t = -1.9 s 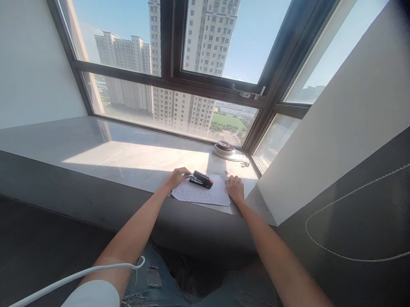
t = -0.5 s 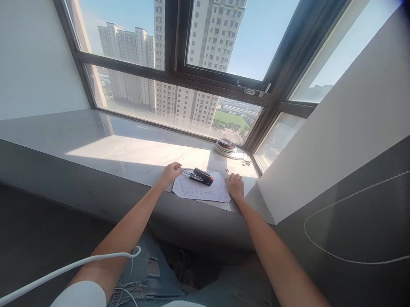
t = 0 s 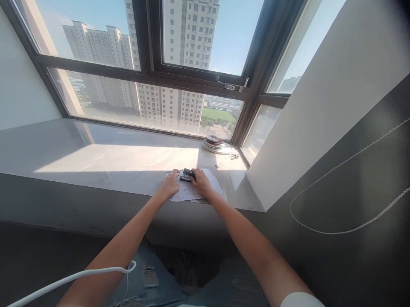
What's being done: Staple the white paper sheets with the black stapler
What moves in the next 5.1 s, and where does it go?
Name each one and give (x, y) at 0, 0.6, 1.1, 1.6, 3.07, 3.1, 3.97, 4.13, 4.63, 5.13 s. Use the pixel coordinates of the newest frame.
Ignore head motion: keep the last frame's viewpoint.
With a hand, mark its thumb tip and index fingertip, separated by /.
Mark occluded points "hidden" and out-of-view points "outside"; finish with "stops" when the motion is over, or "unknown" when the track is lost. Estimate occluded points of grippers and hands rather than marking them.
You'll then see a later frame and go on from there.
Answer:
black stapler: (188, 175) (190, 176) (227, 179) stops
left hand: (178, 184)/(181, 174) (182, 184)/(183, 176) (198, 185)/(200, 178) (208, 191)/(210, 183) (212, 199)/(219, 190) stops
right hand: (191, 177)/(190, 172) (190, 177)/(190, 172) (229, 180)/(229, 176) (219, 167)/(227, 177) (217, 171)/(219, 178) (217, 171)/(219, 178) (216, 171)/(216, 177) (214, 172)/(216, 178) stops

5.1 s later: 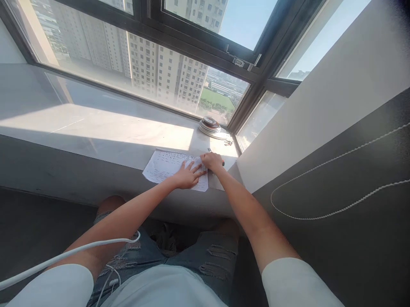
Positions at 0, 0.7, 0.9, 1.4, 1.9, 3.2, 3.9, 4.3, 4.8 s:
black stapler: (214, 162) (218, 161) (219, 161) (214, 145) (189, 153) (155, 148) (180, 152) (191, 153) (190, 152)
white paper sheets with writing: (175, 170) (176, 169) (180, 167) (183, 164) (184, 166) (147, 161) (176, 164) (188, 164) (187, 166)
left hand: (199, 179)/(206, 171) (200, 178)/(206, 170) (202, 175)/(208, 168) (162, 147)/(164, 143) (140, 146)/(138, 141) (122, 135)/(128, 138) (126, 138)/(129, 142) (159, 150)/(165, 147) (176, 156)/(177, 151)
right hand: (204, 155)/(204, 161) (216, 153)/(218, 158) (219, 164)/(220, 161) (213, 149)/(216, 148) (188, 158)/(191, 157) (163, 146)/(160, 147) (189, 148)/(185, 149) (200, 152)/(195, 149) (191, 157)/(192, 151)

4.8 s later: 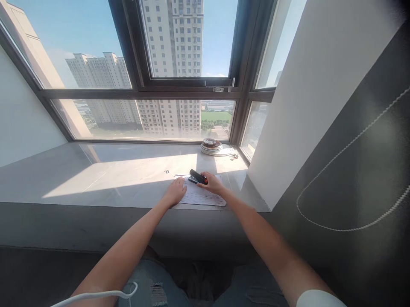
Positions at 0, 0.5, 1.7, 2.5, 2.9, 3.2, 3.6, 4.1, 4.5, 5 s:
left hand: (186, 186)/(186, 179) (182, 188)/(186, 181) (193, 190)/(185, 176) (181, 173)/(187, 176) (181, 177)/(182, 176) (180, 174)/(182, 175) (198, 182)/(196, 182) (190, 175)/(188, 176) (165, 176)/(169, 169) (163, 178)/(169, 175)
right hand: (199, 182)/(199, 176) (202, 184)/(200, 178) (207, 175)/(202, 175) (206, 181)/(200, 182) (204, 180)/(203, 177) (203, 183)/(205, 179) (203, 183)/(198, 179) (204, 179)/(200, 178) (231, 169)/(231, 172) (214, 172)/(215, 174)

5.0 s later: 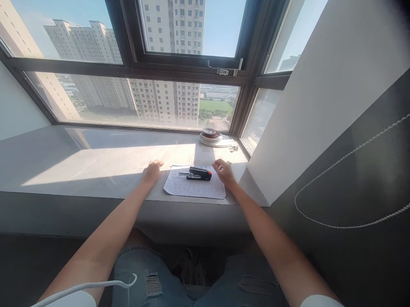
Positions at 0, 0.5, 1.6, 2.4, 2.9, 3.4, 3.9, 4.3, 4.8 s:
left hand: (159, 168)/(165, 165) (160, 170)/(165, 170) (175, 165)/(177, 167) (187, 169)/(189, 169) (186, 173)/(187, 174) stops
right hand: (214, 165)/(215, 167) (201, 175)/(204, 175) stops

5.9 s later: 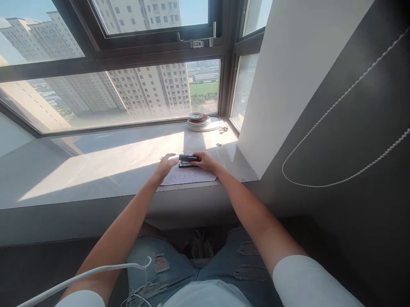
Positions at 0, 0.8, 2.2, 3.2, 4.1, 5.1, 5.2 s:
black stapler: (189, 160) (205, 158) (185, 161) (215, 154) (214, 155) stops
white paper sheets with writing: (188, 173) (188, 173) (188, 173) (177, 170) stops
left hand: (177, 162)/(176, 155) (135, 172)/(136, 168) (120, 173)/(124, 169) (172, 170)/(170, 162) stops
right hand: (189, 163)/(194, 162) (208, 151)/(205, 147) (196, 151)/(193, 147) (215, 155)/(212, 151) (202, 148)/(209, 157) stops

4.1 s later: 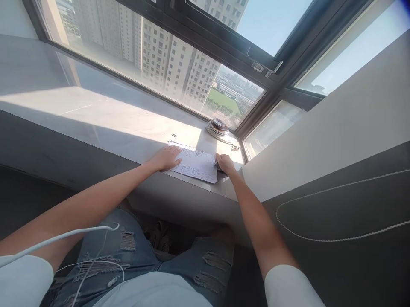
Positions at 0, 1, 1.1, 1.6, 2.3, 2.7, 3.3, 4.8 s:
black stapler: (220, 165) (218, 163) (218, 163) (218, 164) (220, 166) (220, 166) (222, 167) (191, 156)
right hand: (217, 154)/(217, 164) (215, 156)/(214, 163) (215, 156)/(214, 163) (215, 157)/(216, 163) (215, 157)/(214, 165) (214, 157)/(214, 165) (211, 161)/(211, 166) (198, 156)/(195, 153)

